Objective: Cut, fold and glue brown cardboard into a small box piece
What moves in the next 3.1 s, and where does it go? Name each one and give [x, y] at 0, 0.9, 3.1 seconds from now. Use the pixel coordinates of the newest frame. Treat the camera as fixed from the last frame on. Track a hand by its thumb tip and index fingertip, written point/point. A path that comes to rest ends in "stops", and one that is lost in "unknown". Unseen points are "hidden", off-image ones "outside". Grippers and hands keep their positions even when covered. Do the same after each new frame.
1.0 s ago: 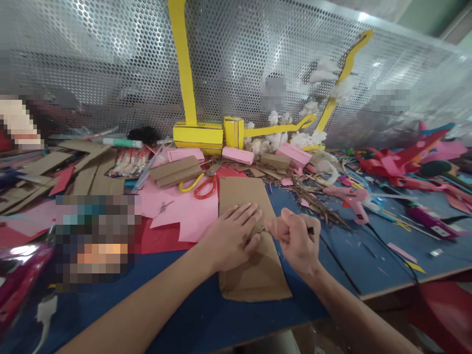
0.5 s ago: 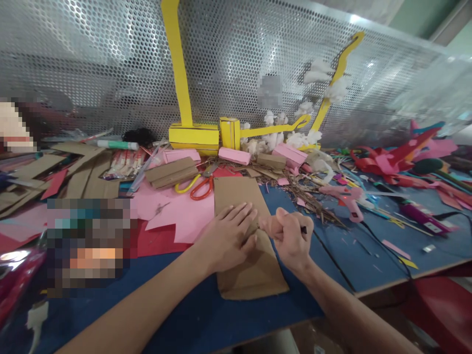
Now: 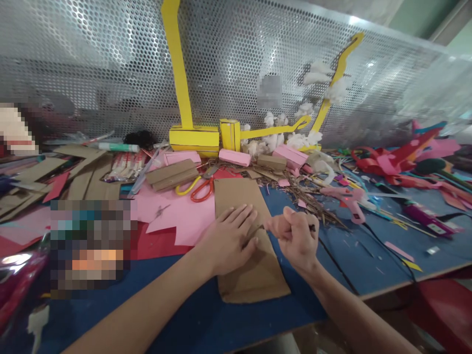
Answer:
craft knife: [283, 227] [281, 243] hidden
right hand: [285, 208]/[295, 240] [283, 227]/[296, 262] unknown

